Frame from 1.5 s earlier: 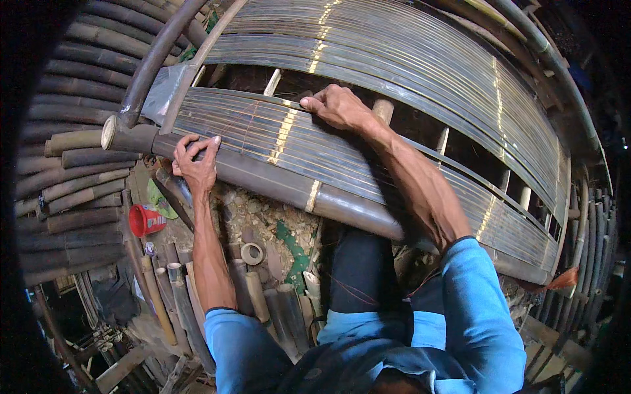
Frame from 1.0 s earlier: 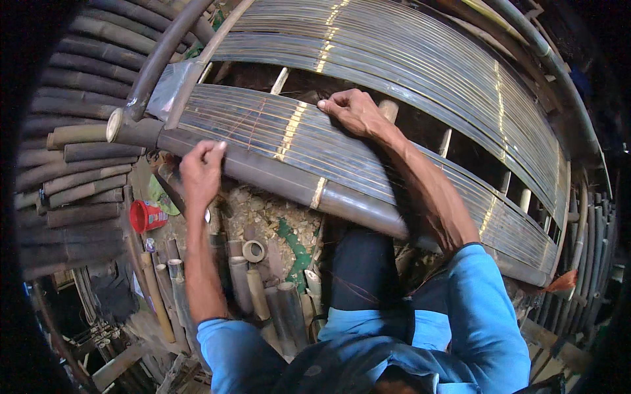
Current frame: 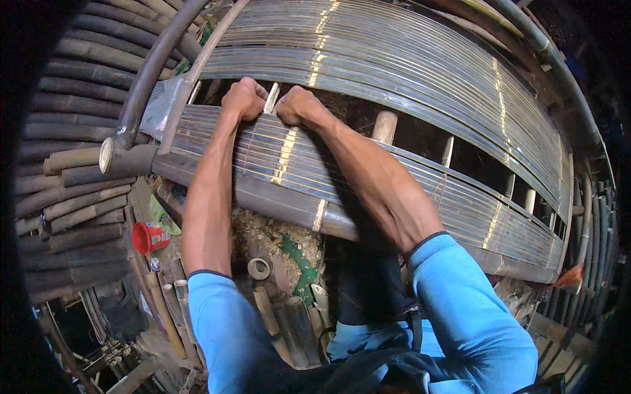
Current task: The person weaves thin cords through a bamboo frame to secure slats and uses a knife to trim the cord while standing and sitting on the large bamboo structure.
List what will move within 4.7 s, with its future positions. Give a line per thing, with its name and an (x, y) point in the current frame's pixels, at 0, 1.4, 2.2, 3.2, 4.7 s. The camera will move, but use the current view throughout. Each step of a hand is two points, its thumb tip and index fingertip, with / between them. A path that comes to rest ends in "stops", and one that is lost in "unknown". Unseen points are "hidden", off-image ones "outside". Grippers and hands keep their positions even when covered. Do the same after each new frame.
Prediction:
thin reddish cord: (252, 133) (242, 140) (244, 137) hidden hidden
thin reddish cord: (443, 192) (443, 192) (443, 192) (414, 178) (406, 201)
left hand: (266, 108)/(265, 98) (189, 215)/(178, 206) (144, 175)/(152, 191) (175, 140)/(195, 127) (261, 304)/(262, 312)
right hand: (286, 116)/(291, 114) (295, 117)/(308, 126) (298, 116)/(306, 120) (451, 155)/(446, 144) (455, 167)/(455, 173)

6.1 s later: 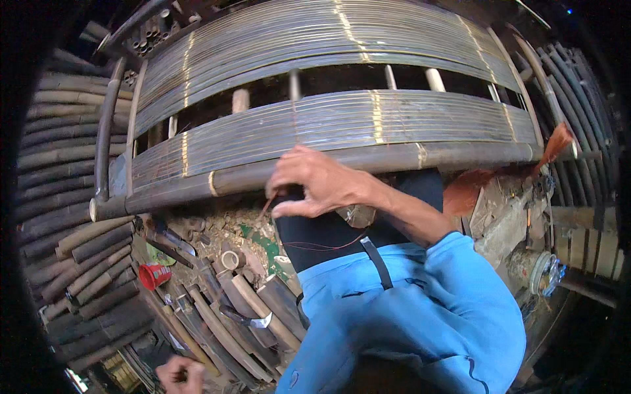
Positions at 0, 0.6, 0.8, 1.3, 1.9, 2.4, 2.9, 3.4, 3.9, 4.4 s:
thin reddish cord: (281, 182) (268, 132) stops
thin reddish cord: (396, 116) (399, 148) (429, 170) (359, 77) (397, 101) (377, 163) (378, 174) (368, 180) (343, 213) (410, 108)
left hand: (191, 363)/(188, 361) (393, 200)/(373, 181) (398, 204)/(397, 201) (299, 87)/(291, 86) (392, 104)/(388, 89) (342, 240)/(315, 245) (337, 264)/(323, 266) (311, 328)/(295, 319) (250, 323)/(251, 317) (295, 238)/(275, 238)
right hand: (279, 216)/(278, 195) (404, 132)/(405, 111) (394, 166)/(389, 121) (401, 85)/(396, 78) (396, 94)/(395, 94) (365, 168)/(367, 154) (373, 156)/(371, 97) (357, 154)/(356, 132) (351, 200)/(373, 195) (485, 132)/(488, 129)

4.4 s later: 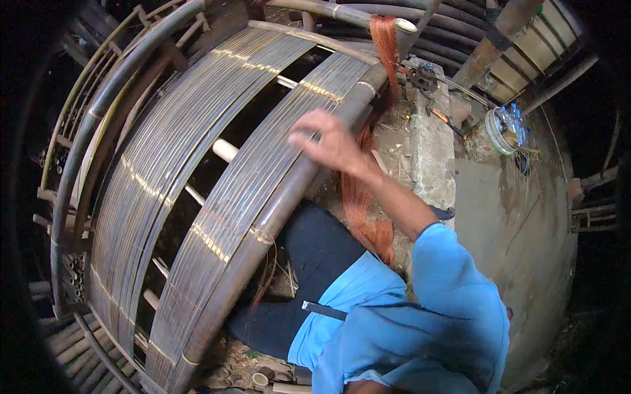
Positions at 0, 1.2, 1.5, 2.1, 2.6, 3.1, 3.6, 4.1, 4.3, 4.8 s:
thin reddish cord: (314, 101) (269, 104) (296, 100) (334, 90) (346, 118) (310, 95) (309, 86) (309, 94) stops
long thin bamboo slat: (153, 254) (153, 254) (153, 254) (153, 254) (153, 254) (153, 254) (153, 254) (152, 252) (152, 263) (169, 267)
left hand: (227, 376)/(224, 379) (246, 123)/(242, 129) (284, 97)/(284, 102) (274, 102)/(270, 106) (285, 99)/(283, 107) (284, 103)/(281, 116) (290, 99)/(286, 110) (257, 114)/(251, 108) (222, 134)/(218, 125) (247, 143)/(244, 139)
right hand: (294, 145)/(297, 135) (295, 66)/(308, 76) (292, 85)/(297, 90) (401, 78)/(400, 95) (519, 165)/(527, 163) (316, 93)/(325, 87) (323, 50)/(315, 62) (314, 106)/(317, 114) (307, 113)/(312, 117) (306, 115)/(311, 119)

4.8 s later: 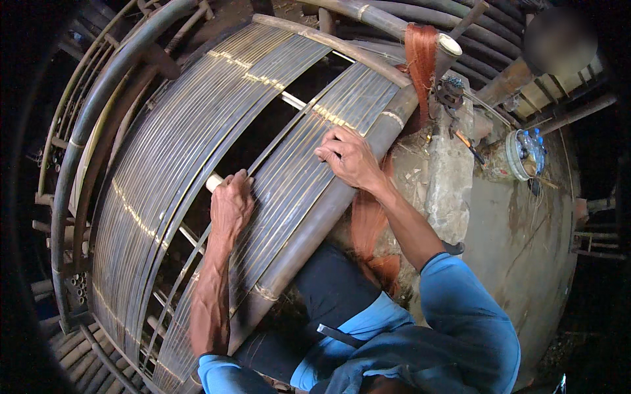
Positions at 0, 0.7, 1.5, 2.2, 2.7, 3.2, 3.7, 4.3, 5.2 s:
thin reddish cord: (317, 128) (267, 113) (295, 93) (377, 112) (352, 121) (305, 144) (305, 144) (310, 132) (317, 114)
left hand: (248, 181)/(244, 174) (217, 151)/(227, 156) (294, 113)/(298, 115) (190, 236)/(186, 236) (172, 291)/(164, 291) (161, 320)/(155, 324) (172, 303)/(162, 298) (208, 224)/(197, 219) (264, 149)/(262, 162)
right hand: (319, 153)/(324, 156) (287, 86)/(287, 87) (303, 103)/(311, 110) (510, 129)/(496, 129) (422, 152)/(425, 137) (231, 195)/(240, 177) (249, 165)/(251, 148) (315, 128)/(341, 96) (341, 80)/(331, 102)

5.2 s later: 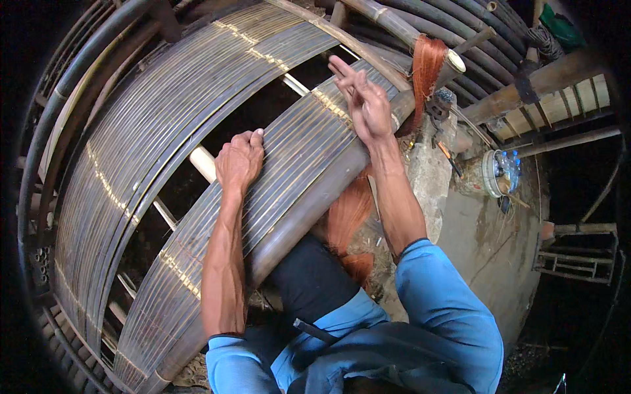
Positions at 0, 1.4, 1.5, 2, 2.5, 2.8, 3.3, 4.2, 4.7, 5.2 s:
thin reddish cord: (153, 323) (153, 323) (153, 323) (153, 323) (153, 323) (153, 323) (153, 323) (153, 323) (160, 317) (126, 295)
thin reddish cord: (192, 254) (203, 249) (205, 246) (191, 291) (136, 253) (201, 213) (180, 200) (211, 392) (190, 273) (190, 273)
thin reddish cord: (325, 98) (321, 122) (321, 122) (321, 122) (321, 122) (321, 122) (321, 122) hidden hidden hidden
left hand: (258, 128)/(251, 142) (231, 258)/(226, 265) (233, 261)/(228, 267) (206, 338)/(213, 337) (105, 317)/(107, 315) (166, 215)/(166, 218) (189, 256)/(176, 235) outside (173, 350)/(173, 350) (123, 374)/(123, 372)
right hand: (357, 70)/(340, 90) (286, 192)/(287, 178) (234, 199)/(229, 184) (172, 167)/(180, 146) (172, 224)/(172, 210) (183, 196)/(178, 187) (187, 242)/(188, 228) (220, 370)/(229, 359) (198, 375)/(182, 363) (127, 288)/(133, 277)

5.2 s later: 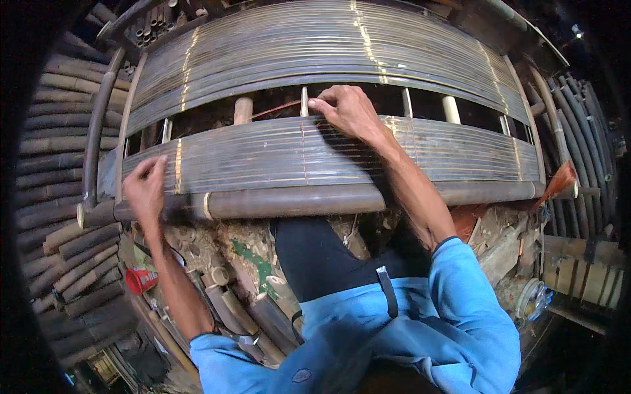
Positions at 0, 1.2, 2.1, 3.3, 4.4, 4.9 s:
thin reddish cord: (276, 109) (246, 157) (250, 206) (299, 138) stops
left hand: (161, 159)/(161, 158) (152, 232)/(178, 259) (178, 288)/(188, 300) (152, 194)/(150, 198) (173, 140)/(171, 135) (161, 151)/(151, 120)
right hand: (312, 103)/(318, 104) (322, 109)/(333, 112) (244, 213)/(247, 193) (201, 131)/(216, 129) (183, 140)/(188, 138) (167, 138)/(170, 140)

